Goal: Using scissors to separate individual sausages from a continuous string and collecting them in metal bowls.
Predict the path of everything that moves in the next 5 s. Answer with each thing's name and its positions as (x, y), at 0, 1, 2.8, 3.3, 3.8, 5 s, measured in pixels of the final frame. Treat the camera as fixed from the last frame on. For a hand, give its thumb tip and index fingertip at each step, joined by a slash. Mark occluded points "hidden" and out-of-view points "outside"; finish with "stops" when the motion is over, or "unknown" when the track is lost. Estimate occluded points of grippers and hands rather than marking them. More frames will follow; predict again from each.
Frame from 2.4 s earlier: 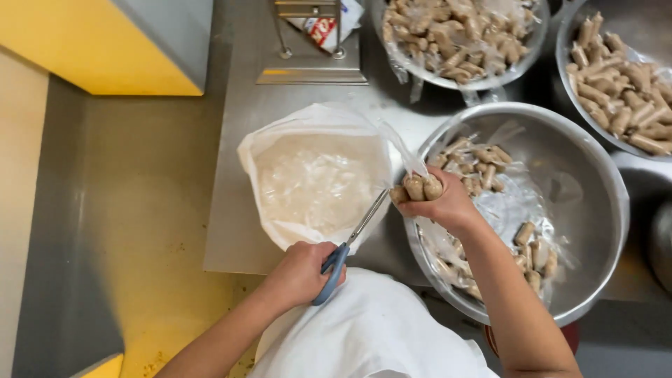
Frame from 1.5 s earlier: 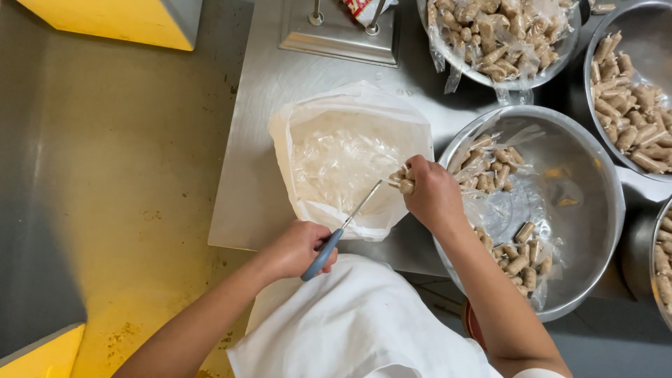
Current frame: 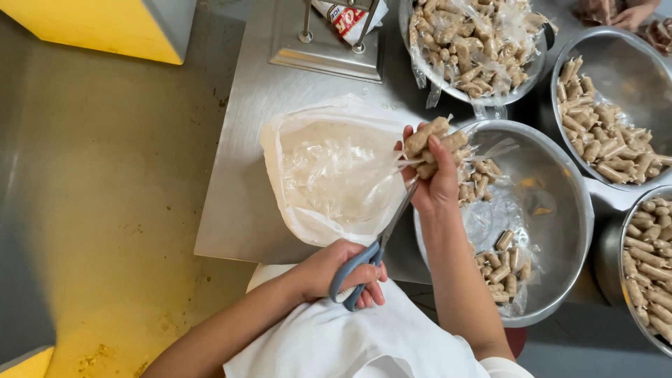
blue-handled scissors: (376, 248) (371, 240) hidden hidden (408, 226) (407, 226)
bunch of sausages: (433, 147) (423, 167) (597, 227) hidden hidden hidden
left hand: (379, 274)/(380, 284) (380, 258)/(380, 266) unknown
right hand: (431, 140)/(425, 131) (423, 156)/(419, 145) (607, 220)/(603, 225) outside (665, 224)/outside (483, 247)/(485, 243)

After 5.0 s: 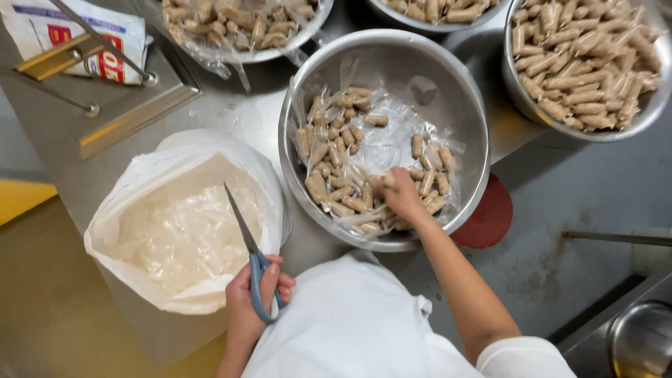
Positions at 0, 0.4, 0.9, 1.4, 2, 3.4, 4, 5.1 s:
blue-handled scissors: (255, 256) (247, 265) (239, 260) (237, 237) (280, 265) (209, 304) (208, 307) (208, 310)
bunch of sausages: (382, 182) (412, 143) (372, 140) (357, 86) (353, 120) (219, 223) (234, 218) (237, 236)
left hand: (274, 264)/(281, 264) (267, 273)/(274, 271) (260, 264)/(267, 264) (259, 242)/(263, 241) (289, 279)/(287, 263) (221, 333)/(212, 335) (222, 326)/(227, 327) (220, 331)/(226, 327)
right hand: (382, 184)/(384, 178) (416, 145)/(422, 132) (380, 152)/(371, 136) (350, 98)/(359, 80) (348, 142)/(347, 112) (228, 246)/(214, 217) (246, 229)/(234, 210) (249, 227)/(218, 232)

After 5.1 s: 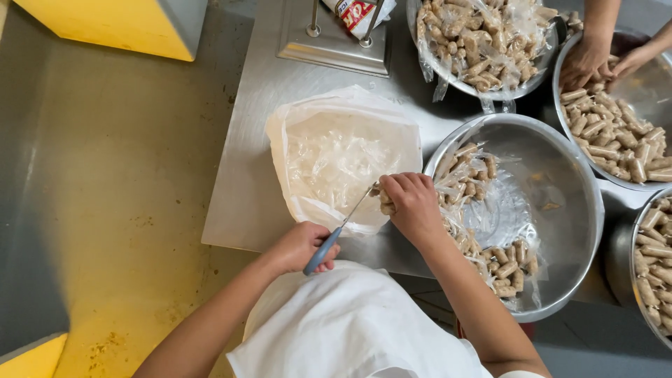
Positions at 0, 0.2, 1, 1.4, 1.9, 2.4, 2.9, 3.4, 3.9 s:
blue-handled scissors: (336, 232) (342, 228) (383, 239) (377, 227) (375, 231) (368, 229) (362, 228) (354, 231) (331, 220)
bunch of sausages: (386, 196) (396, 182) (436, 145) (427, 153) (428, 156) (421, 162) (412, 170) (408, 163) (383, 169)
left hand: (338, 254)/(336, 255) (345, 252)/(341, 255) (389, 261)/(389, 272) (385, 247)/(385, 257) (383, 254)/(383, 263) (376, 251)/(376, 260) (371, 252)/(373, 260) (360, 254)/(361, 261) (340, 236)/(339, 247)
right hand: (397, 197)/(380, 184) (393, 185)/(389, 163) (436, 138)/(432, 129) (427, 144)/(426, 139) (424, 146)/(426, 142) (412, 152)/(419, 147) (400, 163)/(408, 156) (394, 157)/(404, 156) (362, 166)/(384, 155)

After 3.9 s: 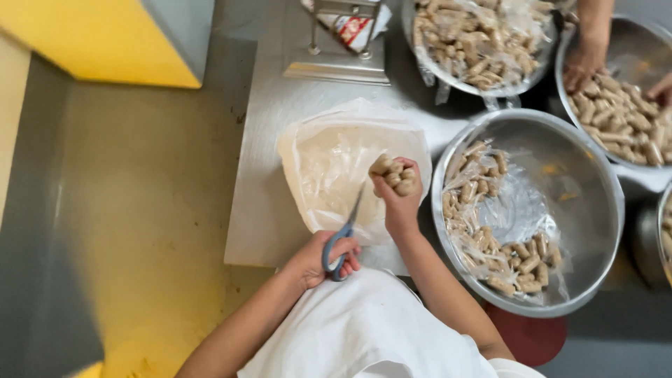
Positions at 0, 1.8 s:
blue-handled scissors: (348, 228) (467, 219)
left hand: (358, 243)/(358, 254) (475, 235)/(471, 228)
right hand: (373, 174)/(393, 161) outside

